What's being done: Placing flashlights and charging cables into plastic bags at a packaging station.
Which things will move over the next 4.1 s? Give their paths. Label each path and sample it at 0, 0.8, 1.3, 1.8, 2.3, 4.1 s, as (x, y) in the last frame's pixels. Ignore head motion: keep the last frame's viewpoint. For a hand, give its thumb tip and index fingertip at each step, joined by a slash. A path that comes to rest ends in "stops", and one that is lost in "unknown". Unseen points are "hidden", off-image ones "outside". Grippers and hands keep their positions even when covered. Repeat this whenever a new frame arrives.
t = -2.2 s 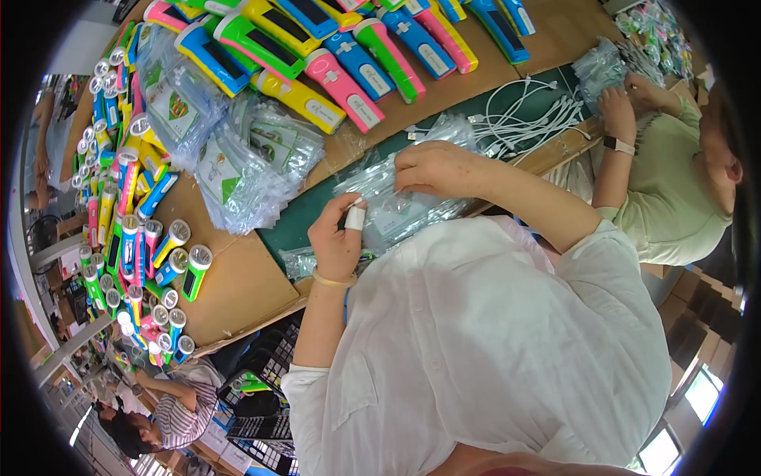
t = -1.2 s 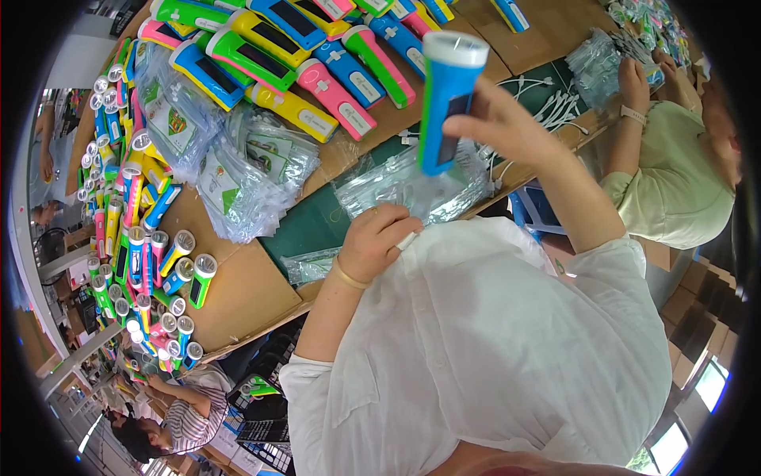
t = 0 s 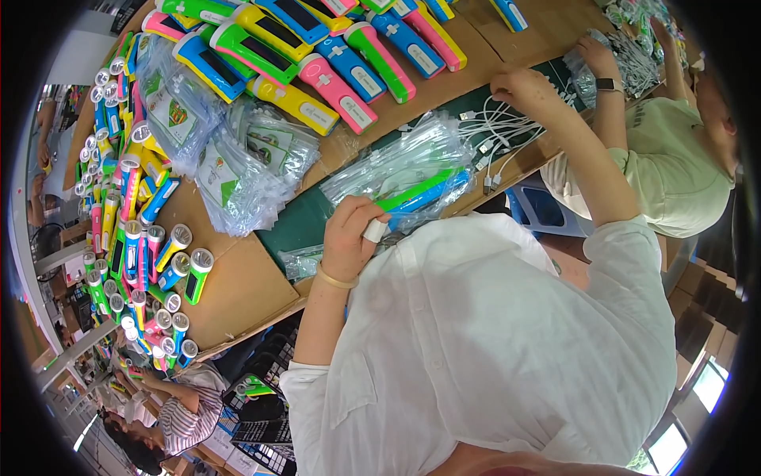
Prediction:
white charging cable: (497, 112) (430, 173) (430, 176) (435, 162) (432, 173) hidden
left hand: (385, 219)/(379, 212) (378, 218)/(371, 209) (379, 221)/(372, 212) (374, 223)/(370, 214) (374, 221)/(371, 212) (380, 171)/(383, 155)
right hand: (498, 93)/(497, 86) (470, 174)/(485, 165) (456, 162)/(469, 157) (474, 159)/(488, 154) (464, 179)/(479, 170) outside

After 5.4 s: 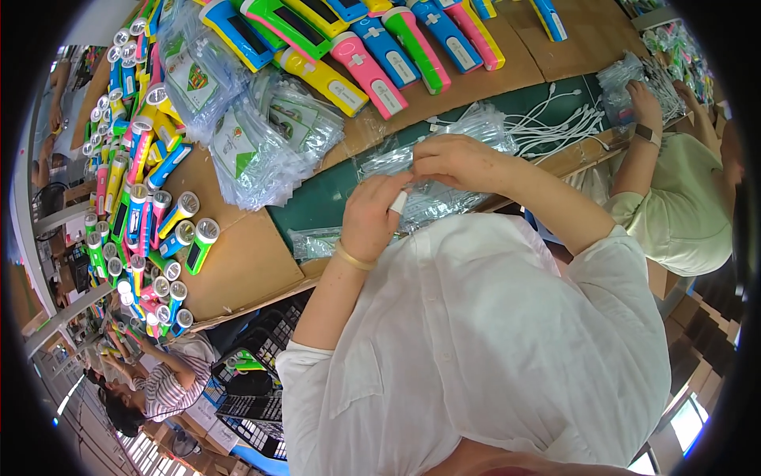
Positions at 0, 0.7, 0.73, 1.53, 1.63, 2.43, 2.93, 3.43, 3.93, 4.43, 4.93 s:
pink and yellow flashlight: (476, 33) (494, 59) (499, 61) (437, 173) (450, 181) (449, 190) (448, 191) (444, 193) (419, 202) (425, 201) (418, 217)
clear plastic bag: (438, 190) (441, 170) (442, 170) (421, 180) (420, 180) (433, 171) (432, 171) (431, 171) (417, 179) stops
white charging cable: hidden hidden hidden hidden hidden (514, 125) (547, 105) (477, 151) (411, 192) hidden hidden
left hand: (398, 194)/(402, 180) (421, 222)/(434, 215) (420, 221)/(432, 213) (414, 215)/(421, 207) (406, 217)/(412, 208) (405, 212)/(405, 204) (404, 212)/(402, 205) (408, 212)/(404, 205) (391, 206)/(388, 196) stops
right hand: (433, 178)/(418, 174) (507, 66)/(506, 43) (513, 69)/(513, 47) (459, 192)/(435, 152) (477, 198)/(448, 164) (522, 136)/(525, 131) (579, 99)/(582, 106) (512, 133)/(525, 147) (432, 199)/(442, 189) (432, 190)/(427, 182) (412, 211)/(410, 196)

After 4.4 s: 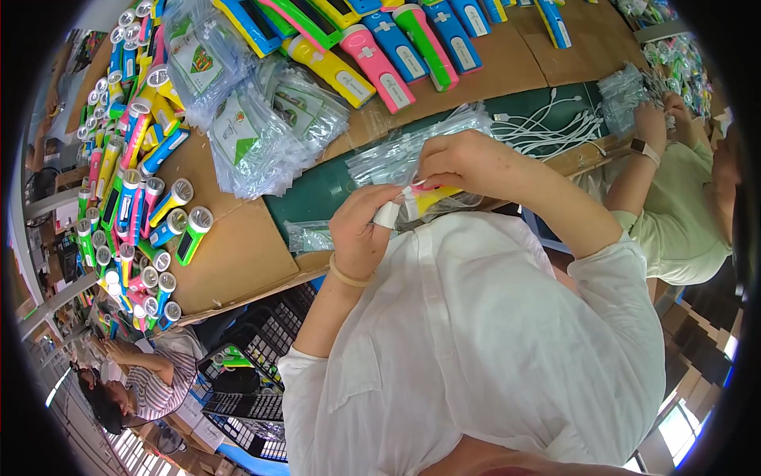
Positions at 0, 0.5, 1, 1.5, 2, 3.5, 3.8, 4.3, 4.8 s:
pink and yellow flashlight: (433, 194) (427, 209) (469, 165) hidden hidden hidden hidden hidden hidden
yellow and blue flashlight: (553, 23) (553, 23) (553, 23) (553, 23) (553, 23) (501, 47) (436, 173) (451, 189) (452, 188)
clear plastic bag: (419, 174) (421, 179) (450, 159) hidden hidden hidden hidden hidden hidden
clear plastic bag: hidden hidden hidden (447, 165) (431, 183) (443, 167) (429, 171) stops
left hand: (392, 203)/(397, 191) (393, 203)/(396, 192) (374, 180)/(377, 178) (409, 165)/(413, 150) (394, 176)/(395, 167) (414, 217)/(426, 210) (406, 210)/(418, 201) (393, 204)/(399, 196) (394, 205)/(396, 197)
right hand: (435, 185)/(431, 177) (415, 205)/(414, 190) (506, 132)/(506, 129) unknown

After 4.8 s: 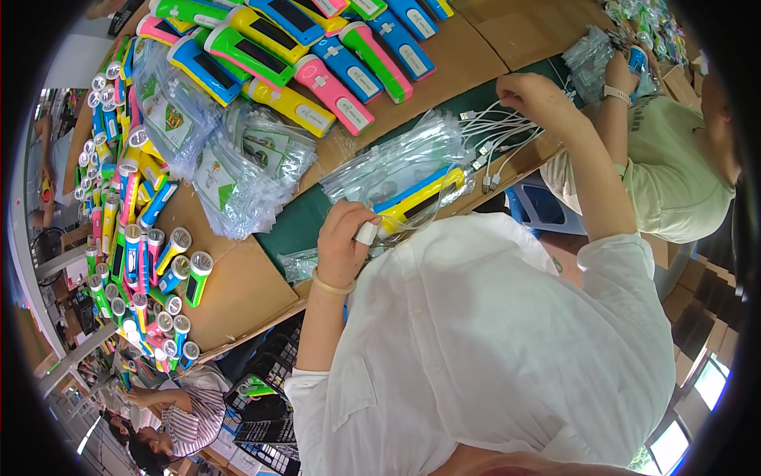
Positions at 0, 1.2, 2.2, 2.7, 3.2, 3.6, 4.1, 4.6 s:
yellow and blue flashlight: (417, 200) (398, 211) (408, 207) (424, 167) hidden hidden hidden hidden
clear plastic bag: (402, 181) (391, 187) (399, 183) (411, 161) hidden hidden hidden hidden
clear plastic bag: hidden hidden hidden hidden (428, 170) (423, 188) (416, 199) (410, 192)
white charging cable: (492, 109) (383, 192) hidden hidden hidden hidden hidden hidden
left hand: (373, 224)/(372, 216) (366, 221)/(362, 214) (354, 231)/(350, 225) (351, 207)/(354, 199) (381, 171)/(382, 153) (381, 175)/(387, 164) (367, 202)/(364, 192) (366, 215)/(368, 205)
right hand: (506, 101)/(509, 95) (414, 196)/(416, 183) (447, 180)/(449, 172) (468, 121)/(464, 117) unknown

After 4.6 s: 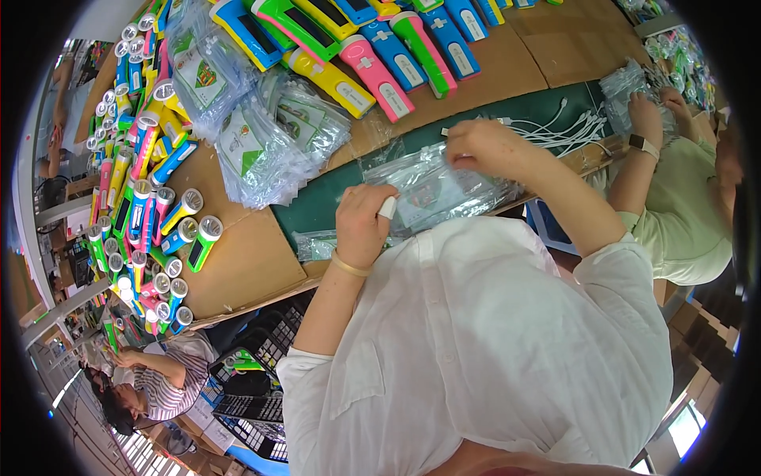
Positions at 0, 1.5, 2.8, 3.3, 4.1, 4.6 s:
blue and pink flashlight: (451, 44) (440, 199) (449, 189) (445, 191) (428, 211) (458, 157)
clear plastic bag: (438, 187) (428, 170) (433, 170) (430, 173) (420, 188) (444, 150)
white charging cable: hidden hidden (548, 75) (443, 162) hidden hidden
left hand: (390, 202)/(395, 193) (412, 213)/(414, 206) (399, 207)/(402, 198) (400, 202)/(393, 191) (389, 208)/(388, 203) (380, 185)/(387, 184)
right hand: (458, 167)/(453, 159) (475, 192)/(464, 179) (592, 99)/(597, 110) (480, 162)/(499, 161) (429, 198)/(432, 188) (509, 124)/(509, 121)

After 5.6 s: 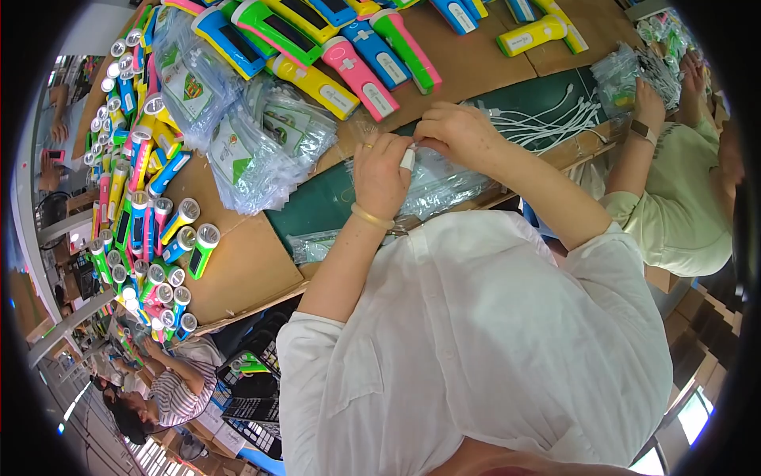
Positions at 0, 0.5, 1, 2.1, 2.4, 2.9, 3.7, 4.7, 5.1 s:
green and yellow flashlight: (533, 36) (533, 36) (533, 36) (424, 160) (448, 178) (446, 182) (438, 185) (393, 219) (405, 199)
clear plastic bag: (440, 178) (435, 188) (435, 180) (437, 194) (428, 193) (430, 169) (425, 168) (414, 195) (408, 184)
white charging cable: hidden hidden hidden hidden hidden (512, 122) (450, 132) (395, 189) hidden
left hand: (406, 153)/(409, 144) (385, 182)/(384, 166) (381, 193)/(385, 184) (404, 204)/(415, 196) (391, 204)/(396, 197) (389, 202)/(393, 194) (388, 200)/(389, 192) (383, 200)/(381, 189) (364, 203)/(362, 196)
right hand: (427, 144)/(424, 137) (418, 171)/(400, 167) (468, 141)/(462, 134) (440, 173)/(419, 130) (475, 185)/(437, 161) (526, 119)/(524, 114) (485, 128)/(500, 134) (400, 203)/(394, 185) (438, 182)/(446, 177)

